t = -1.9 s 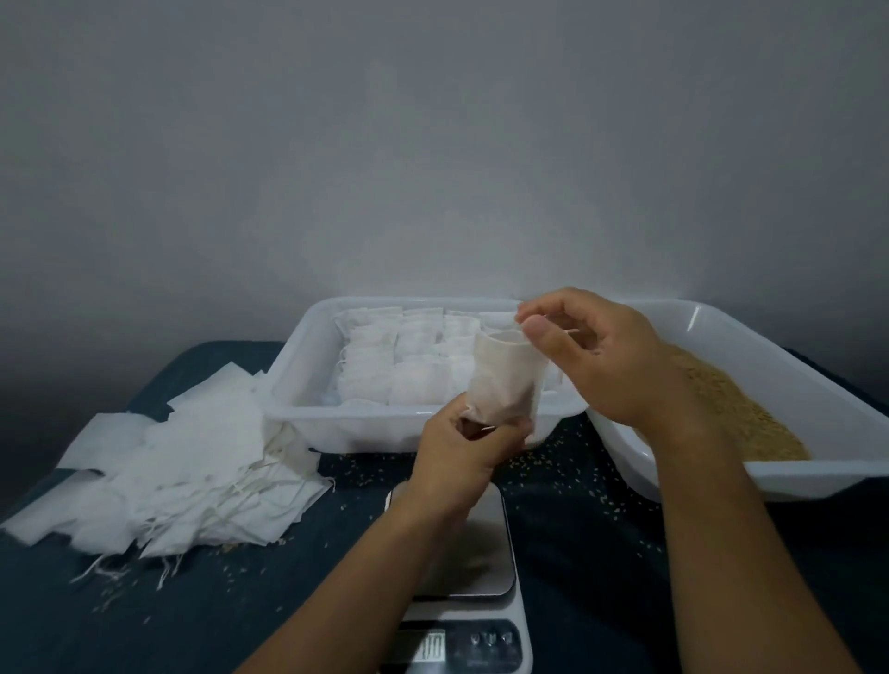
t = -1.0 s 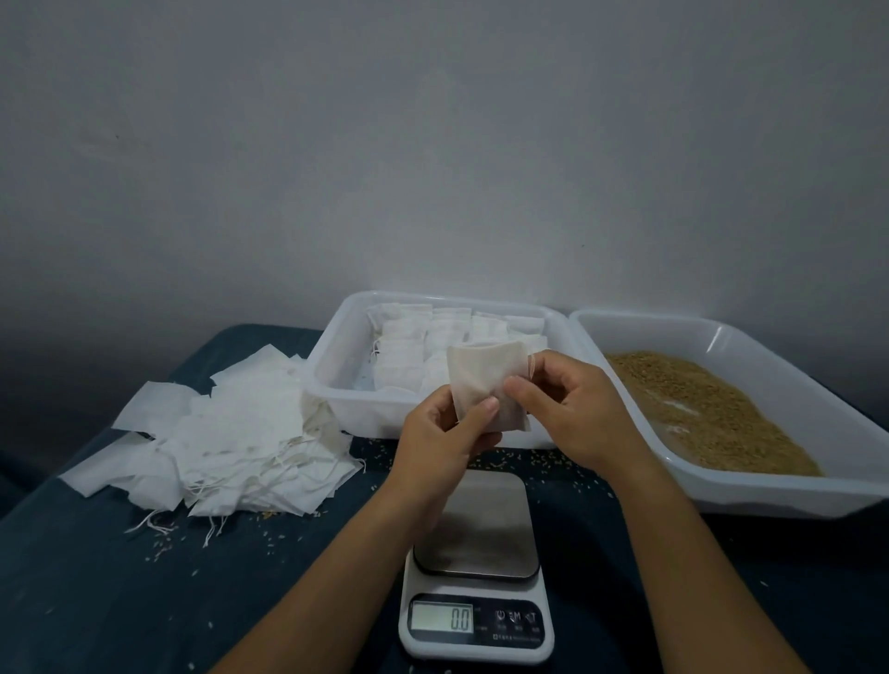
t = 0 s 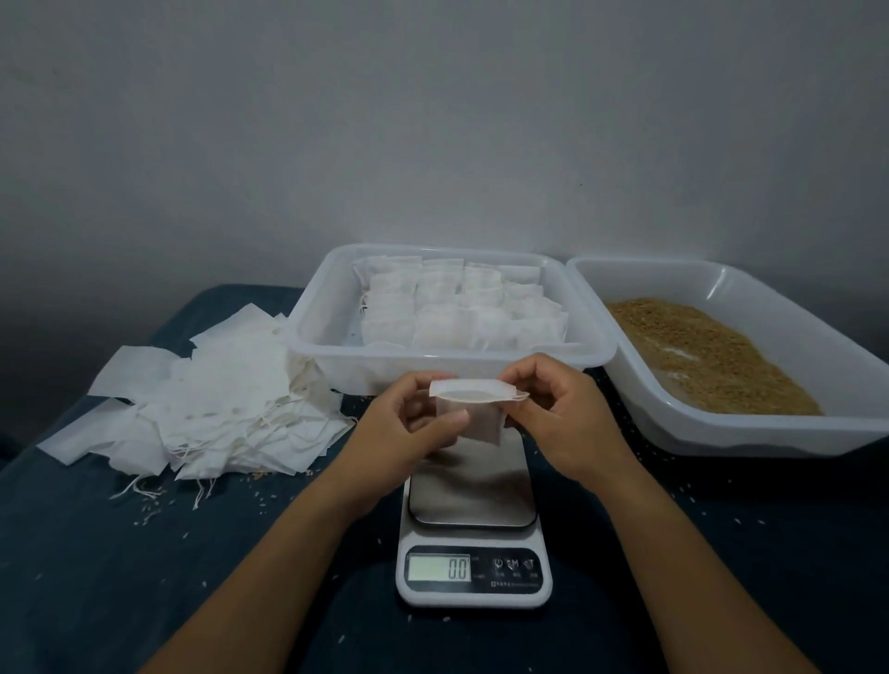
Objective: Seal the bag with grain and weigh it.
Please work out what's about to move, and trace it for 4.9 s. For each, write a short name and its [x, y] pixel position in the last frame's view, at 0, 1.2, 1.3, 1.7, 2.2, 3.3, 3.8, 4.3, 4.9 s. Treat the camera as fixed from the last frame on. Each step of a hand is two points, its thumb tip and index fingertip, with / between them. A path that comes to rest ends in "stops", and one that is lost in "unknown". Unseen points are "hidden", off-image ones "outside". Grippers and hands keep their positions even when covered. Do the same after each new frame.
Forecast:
white drawstring bag: [472, 409] [646, 286] [647, 285] [652, 286] [651, 292] [523, 349] [471, 401] [476, 459] [477, 455]
left hand: [463, 414]/[460, 381] [619, 289]/[621, 279] [621, 287]/[620, 278] [631, 286]/[630, 267] [633, 289]/[633, 265] [546, 388]/[539, 359] [455, 392]/[454, 403] [450, 451]/[454, 424] [392, 411]/[393, 400]
right hand: [495, 394]/[498, 391] [661, 292]/[659, 291] [663, 290]/[659, 288] [666, 291]/[663, 291] [666, 299]/[670, 311] [535, 317]/[527, 282] [494, 382]/[496, 394] [492, 438]/[482, 420] [519, 409]/[517, 417]

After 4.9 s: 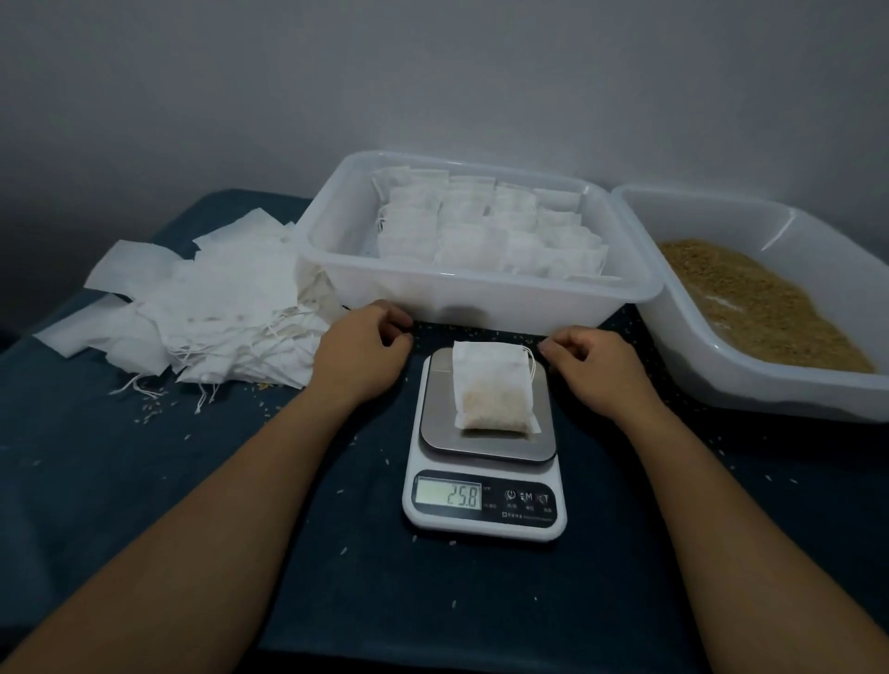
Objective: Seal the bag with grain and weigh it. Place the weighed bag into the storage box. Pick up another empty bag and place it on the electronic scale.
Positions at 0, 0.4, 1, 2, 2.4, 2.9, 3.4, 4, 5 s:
white drawstring bag: [493, 388] [493, 388] [493, 388] [449, 197] [374, 150] [421, 241] [419, 245] [419, 245] hidden
left hand: [406, 334]/[409, 323] [413, 340]/[416, 335] [413, 340]/[418, 335] [416, 340]/[420, 334] [414, 339]/[420, 333] [415, 341]/[420, 333] [414, 341]/[421, 333] [402, 365]/[387, 331] [422, 303]/[422, 305]
right hand: [543, 345]/[540, 352] [542, 340]/[539, 347] [537, 324]/[529, 346] [466, 118]/[473, 144] [401, 117]/[400, 133] [447, 227]/[444, 239] [440, 196]/[450, 191] [299, 302]/[286, 296] [452, 262]/[457, 300]

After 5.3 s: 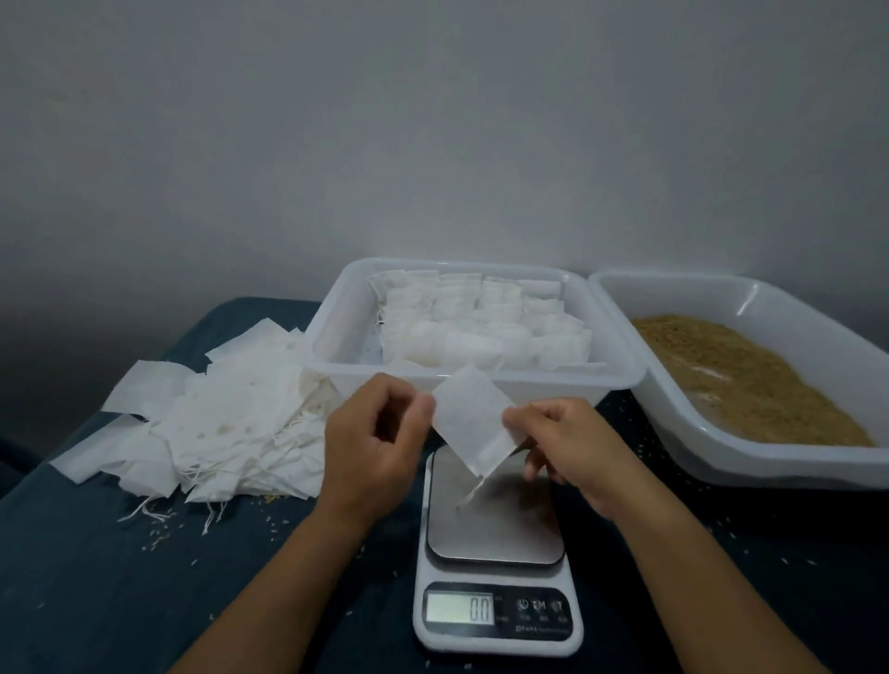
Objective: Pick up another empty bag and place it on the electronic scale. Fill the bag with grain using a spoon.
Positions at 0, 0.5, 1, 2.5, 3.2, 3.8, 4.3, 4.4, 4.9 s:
white drawstring bag: [474, 420] [463, 413] [465, 415] [476, 432] [504, 430] [546, 403] [554, 421] [556, 423] [546, 427]
clear plastic scoop: [703, 386] [703, 386] [703, 386] [703, 386] [703, 386] [700, 386] [696, 381] [696, 379] [663, 357]
left hand: [426, 394]/[422, 408] [487, 435]/[497, 423] [483, 441]/[495, 428] [467, 423]/[457, 419] [530, 454]/[548, 435] [580, 422]/[570, 406] [602, 423]/[595, 399] [603, 424]/[597, 400] [584, 439]/[580, 426]
right hand: [503, 412]/[503, 442] [494, 418]/[483, 409] [489, 425]/[479, 400] [479, 456]/[474, 440] [525, 412]/[524, 449] [705, 413]/[724, 417] [720, 390]/[761, 410] [731, 382]/[763, 404] [671, 354]/[688, 377]

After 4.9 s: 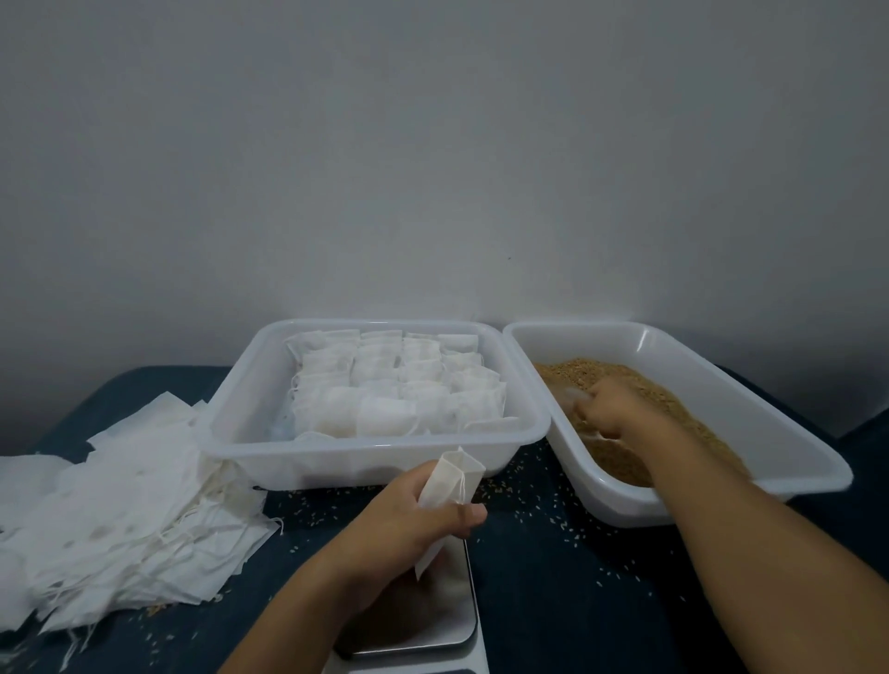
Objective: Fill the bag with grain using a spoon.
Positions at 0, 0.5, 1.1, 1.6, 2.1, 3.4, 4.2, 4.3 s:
white drawstring bag: [449, 497] [409, 481] [371, 482] [389, 489] [393, 486] [384, 478] [376, 480] [377, 479]
clear plastic scoop: [574, 402] [576, 333] [469, 451] [454, 464] [436, 441] [608, 399] [444, 453] [436, 453]
left hand: [484, 507]/[482, 492] [445, 492]/[439, 465] [405, 491]/[401, 469] [418, 511]/[404, 489] [422, 505]/[413, 483] [419, 488]/[411, 474] [408, 485]/[394, 467] [410, 485]/[395, 469]
right hand: [576, 402]/[592, 422] [589, 360]/[598, 356] [552, 452]/[531, 424] [517, 438]/[502, 417] [483, 416]/[471, 388] [617, 399]/[647, 424] [529, 449]/[511, 416] [520, 441]/[502, 409]

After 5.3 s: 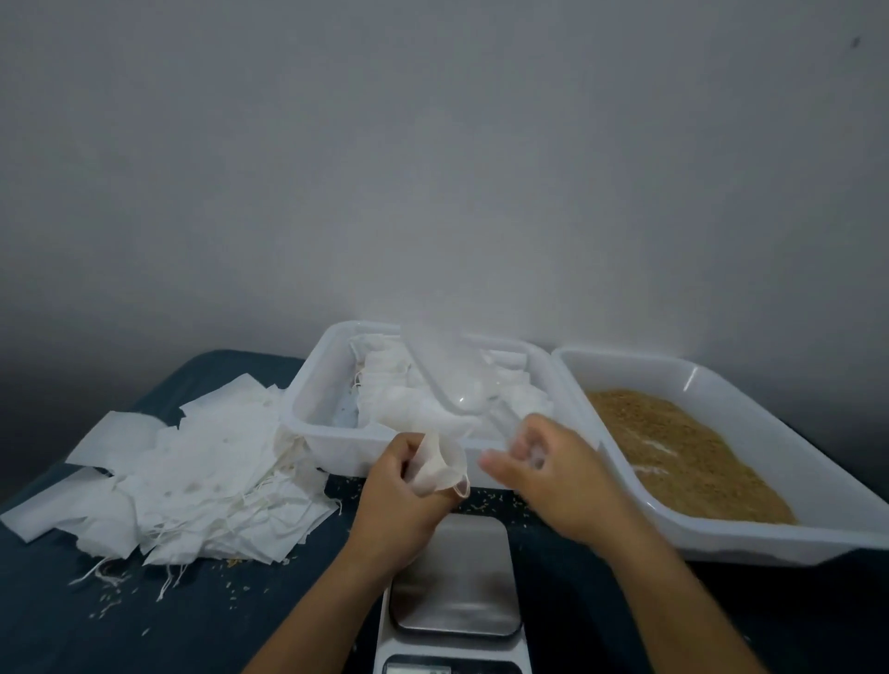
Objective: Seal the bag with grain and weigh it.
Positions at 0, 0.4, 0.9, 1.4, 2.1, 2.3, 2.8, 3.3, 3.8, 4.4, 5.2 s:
white drawstring bag: [438, 468] [430, 478] [478, 510] [464, 495] [456, 549] [456, 549] [456, 549] [456, 549] [458, 548] [471, 527] [561, 395]
clear plastic scoop: [461, 378] [419, 401] [483, 385] [471, 389] [440, 425] [491, 404] [516, 389] [580, 363] [632, 450] [653, 462] [653, 462]
left hand: [468, 487]/[441, 453] [442, 490]/[437, 454] [480, 485]/[482, 486] [473, 487]/[472, 473] [441, 512]/[440, 489] [408, 469]/[402, 468] [384, 468]/[383, 471] [408, 469]/[403, 484] [429, 502]/[418, 516] [462, 479]/[452, 487] [554, 415]/[553, 407]
right hand: [476, 457]/[508, 463] [423, 506]/[480, 498] [491, 471]/[525, 487] [474, 483]/[522, 495] [471, 512]/[515, 509] [502, 471]/[537, 491] [525, 455]/[540, 448] [591, 406]/[602, 398] [643, 466]/[657, 480] [475, 501]/[466, 453] [581, 368]/[585, 371]

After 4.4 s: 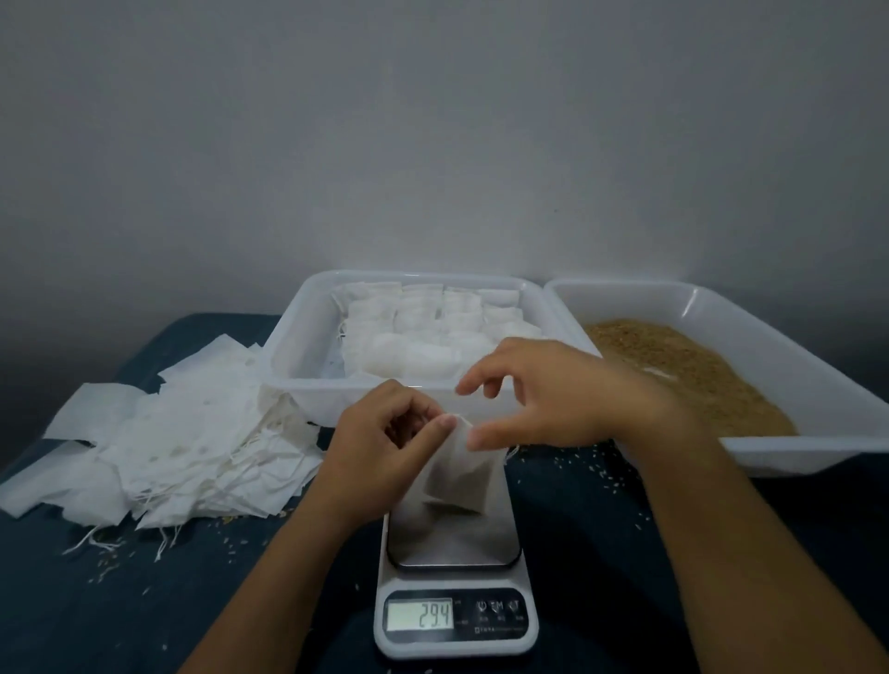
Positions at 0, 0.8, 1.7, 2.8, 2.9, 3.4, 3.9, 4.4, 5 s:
white drawstring bag: [463, 466] [551, 323] [620, 302] [629, 307] [632, 305] [630, 311] [552, 355] [444, 383] [451, 443]
left hand: [451, 419]/[440, 428] [545, 346]/[543, 337] [610, 333]/[602, 326] [619, 331]/[610, 327] [621, 325]/[605, 329] [617, 331]/[612, 331] [567, 392]/[559, 381] [486, 409]/[485, 389] [434, 424]/[432, 440]
right hand: [463, 439]/[452, 392] [572, 292]/[576, 296] [646, 276]/[645, 278] [659, 283]/[654, 296] [661, 290]/[656, 306] [662, 293]/[657, 307] [545, 323]/[551, 321] [458, 377]/[449, 351] [470, 416]/[473, 424]

